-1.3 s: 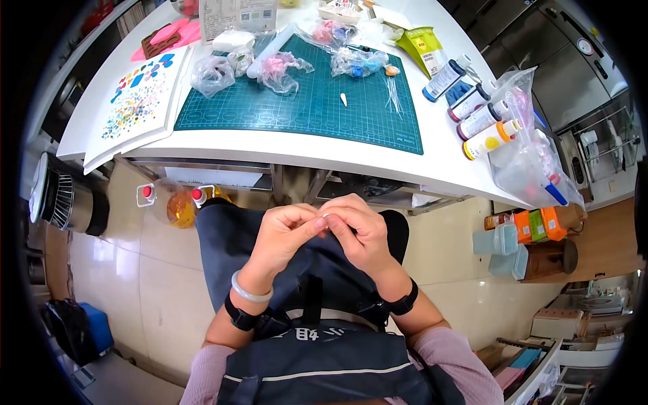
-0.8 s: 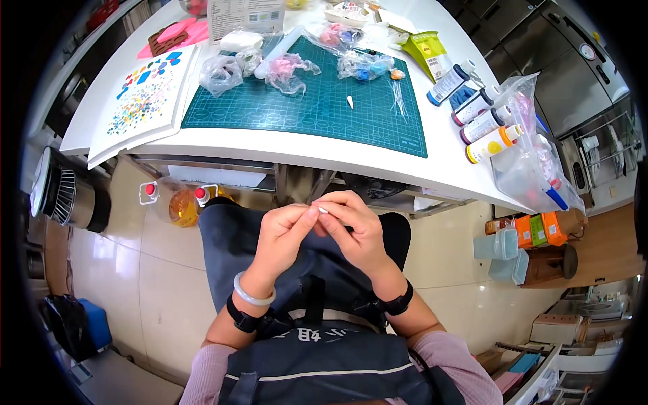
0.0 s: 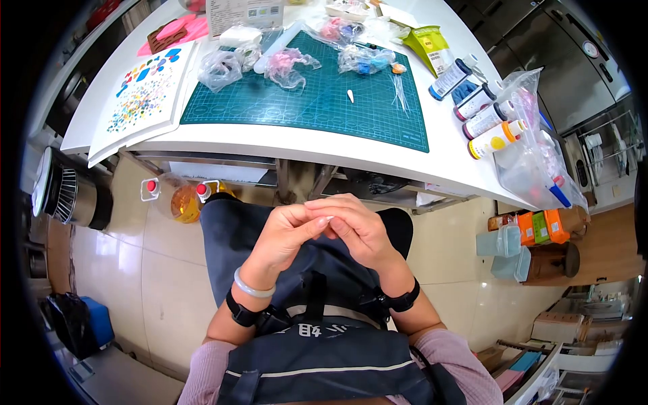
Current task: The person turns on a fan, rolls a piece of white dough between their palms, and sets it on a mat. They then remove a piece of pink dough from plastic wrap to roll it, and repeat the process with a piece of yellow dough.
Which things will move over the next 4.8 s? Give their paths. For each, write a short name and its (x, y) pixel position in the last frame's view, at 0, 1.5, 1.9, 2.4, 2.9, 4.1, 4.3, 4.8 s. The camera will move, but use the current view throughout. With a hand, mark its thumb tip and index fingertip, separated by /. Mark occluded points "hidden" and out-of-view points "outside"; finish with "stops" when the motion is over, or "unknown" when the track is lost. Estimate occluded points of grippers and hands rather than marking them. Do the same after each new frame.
pale pink dough piece, kneaded into a cone: (329, 218) hidden hidden hidden (332, 213) (336, 220) (342, 226) (342, 232)
left hand: (322, 215)/(333, 219) (321, 211)/(331, 213) (318, 206)/(340, 217) (324, 210)/(332, 216) (313, 201)/(339, 213) (329, 220)/(339, 219) (329, 222)/(340, 223) (331, 232)/(341, 224)
right hand: (330, 215)/(318, 205) (330, 212)/(328, 199) (331, 215)/(326, 204) (332, 217)/(327, 194) (332, 215)/(328, 196) (334, 222)/(325, 203) (335, 225)/(327, 206) (330, 234)/(323, 210)

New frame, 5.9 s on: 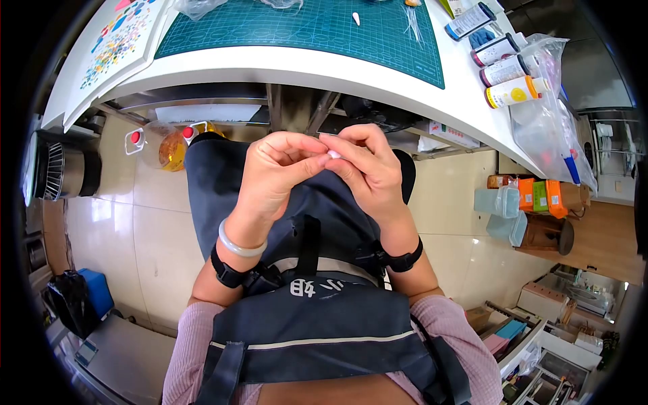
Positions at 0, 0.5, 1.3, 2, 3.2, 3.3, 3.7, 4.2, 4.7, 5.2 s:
pale pink dough piece, kneaded into a cone: (334, 155) (324, 155) (254, 140) (192, 82) (368, 150) (365, 151) (334, 142) (308, 146) (284, 150) (279, 140)
left hand: (319, 156)/(321, 143) (312, 146)/(324, 146) (252, 139)/(259, 142) (185, 85)/(197, 77) (362, 147)/(366, 146) (357, 143)/(363, 146) (328, 140)/(343, 145) (291, 135)/(316, 142) (272, 149)/(282, 146) (254, 141)/(278, 138)
right hand: (327, 161)/(329, 132) (318, 160)/(319, 133) (262, 141)/(256, 128) (301, 1)/outside (367, 159)/(368, 145) (368, 156)/(366, 140) (346, 147)/(344, 131) (310, 145)/(306, 133) (280, 151)/(268, 134) (277, 146)/(270, 123)

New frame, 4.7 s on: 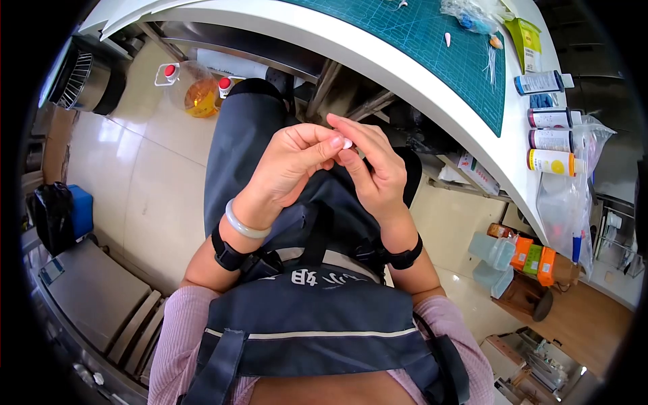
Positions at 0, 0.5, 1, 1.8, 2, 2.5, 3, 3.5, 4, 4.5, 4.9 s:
pale pink dough piece, kneaded into a cone: (346, 143) (340, 129) (336, 143) (340, 146) (339, 144) (337, 140) (359, 131) (384, 121) (388, 131) (366, 132) (357, 133)
left hand: (334, 136)/(343, 137) (316, 120)/(339, 127) (325, 138)/(339, 140) (329, 138)/(344, 151) (330, 140)/(342, 152) (325, 139)/(340, 144) (320, 141)/(340, 148) (314, 137)/(338, 142) (316, 136)/(340, 142) (315, 135)/(335, 142) (312, 131)/(335, 139)
right hand: (344, 143)/(337, 120) (333, 133)/(337, 109) (329, 145)/(323, 125) (336, 151)/(336, 128) (335, 151)/(331, 132) (336, 143)/(335, 123) (335, 150)/(332, 132) (392, 122)/(369, 93) (408, 119)/(385, 125) (382, 122)/(353, 112) (366, 131)/(341, 108)

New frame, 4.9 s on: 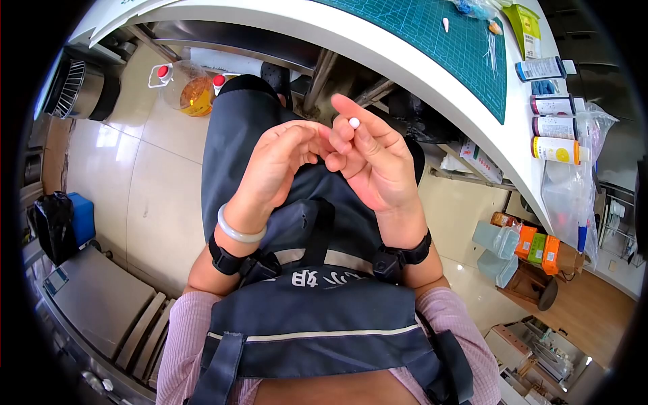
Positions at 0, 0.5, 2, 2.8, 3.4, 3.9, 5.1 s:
pale pink dough piece, kneaded into a cone: (354, 123) (313, 153) (259, 156) (278, 154) (312, 152) (321, 159) (328, 162)
left hand: (307, 123)/(332, 131) (279, 103)/(311, 103) unknown
right hand: (364, 120)/(336, 97) (307, 158)/(307, 140) (259, 161)/(263, 136) (275, 160)/(269, 137) (313, 160)/(317, 126) (315, 161)/(320, 145) (324, 164)/(325, 148)

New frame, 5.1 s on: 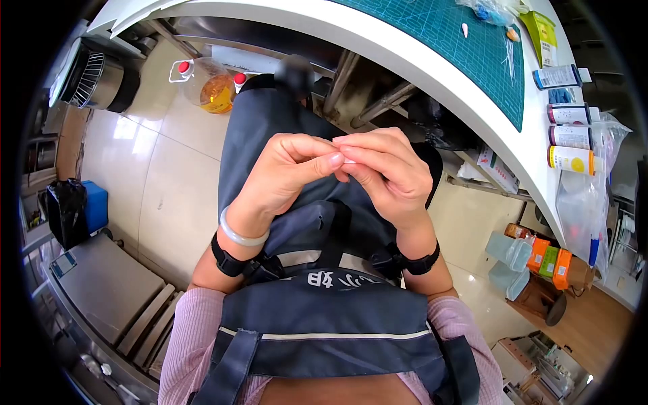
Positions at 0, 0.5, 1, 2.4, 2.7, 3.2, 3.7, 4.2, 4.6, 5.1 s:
pale pink dough piece, kneaded into a cone: (348, 160) (351, 163) (325, 136) (270, 117) (260, 120) (262, 114) (254, 127) (246, 140) (259, 124) (266, 130)
left hand: (337, 158)/(349, 155) (340, 160)/(346, 154) (247, 61)/(318, 44) (199, 68)/(253, 18) (193, 75)/(251, 16) (218, 70)/(285, 14) (202, 77)/(264, 16) (185, 82)/(244, 15) (210, 73)/(278, 13) (227, 75)/(295, 27)
right hand: (344, 162)/(346, 146) (347, 170)/(351, 145) (321, 136)/(313, 128) (263, 194)/(278, 89) (257, 197)/(278, 94) (257, 181)/(290, 74) (245, 200)/(263, 95) (249, 220)/(260, 115) (256, 186)/(280, 76) (246, 191)/(265, 88)

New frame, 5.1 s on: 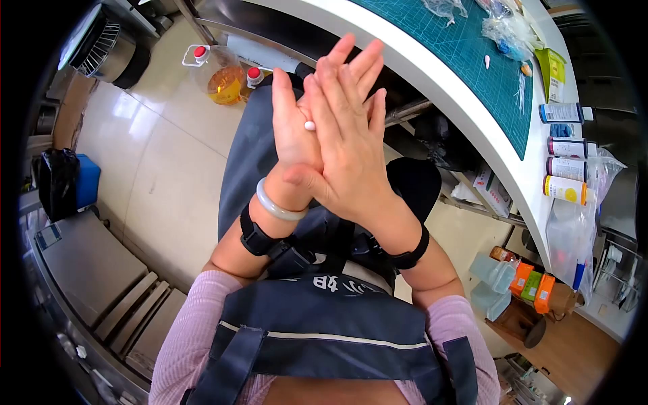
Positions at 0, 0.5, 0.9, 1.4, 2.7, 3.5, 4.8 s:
pale pink dough piece, kneaded into a cone: (310, 126) (303, 128) (304, 131) (294, 137) (478, 44) (480, 50) (480, 50)
small pale pink dough cone: (487, 61) (487, 61) (487, 61) (487, 61) (487, 61) (441, 80) (387, 144)
left hand: (272, 63)/(346, 32) (274, 62)/(348, 33) (280, 59)/(345, 36) (252, 59)/(328, 24) (328, 61)/(373, 58) (392, 100)/(404, 85) (390, 147)/(394, 144)
right hand: (275, 183)/(310, 84) (276, 204)/(306, 104) (275, 204)/(304, 103) (276, 207)/(306, 111) (473, 48)/(485, 41) (447, 88)/(446, 66) (410, 154)/(420, 144)

